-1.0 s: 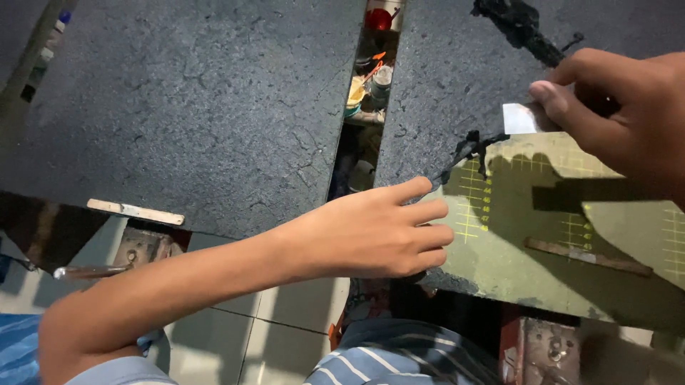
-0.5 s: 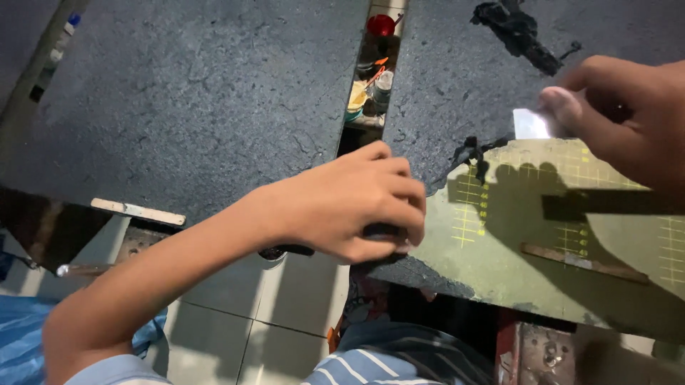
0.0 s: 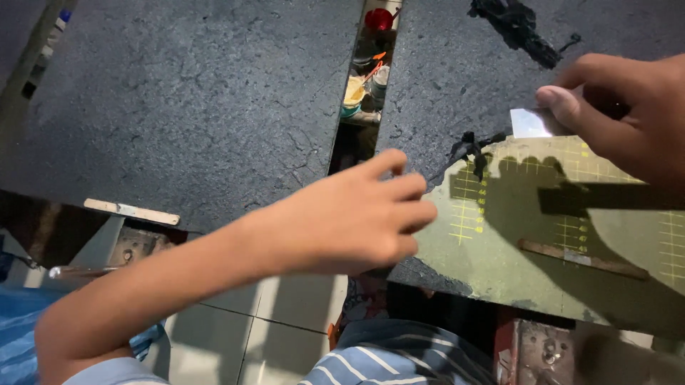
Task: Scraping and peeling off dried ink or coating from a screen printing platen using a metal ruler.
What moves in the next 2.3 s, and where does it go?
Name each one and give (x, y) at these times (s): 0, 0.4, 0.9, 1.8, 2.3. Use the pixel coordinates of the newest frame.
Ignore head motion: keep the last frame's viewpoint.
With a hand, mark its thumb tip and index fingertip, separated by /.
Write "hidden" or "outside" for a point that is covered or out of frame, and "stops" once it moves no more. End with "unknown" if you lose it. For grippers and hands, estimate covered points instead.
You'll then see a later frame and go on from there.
left hand: (401, 235)/(389, 239) (419, 262)/(394, 246) (403, 184)/(402, 179) (421, 239)/(391, 243) (410, 221)/(402, 214)
right hand: (543, 100)/(550, 105) (549, 102)/(549, 103) (544, 103)/(552, 108) (548, 105)/(555, 111) (548, 106)/(558, 116)

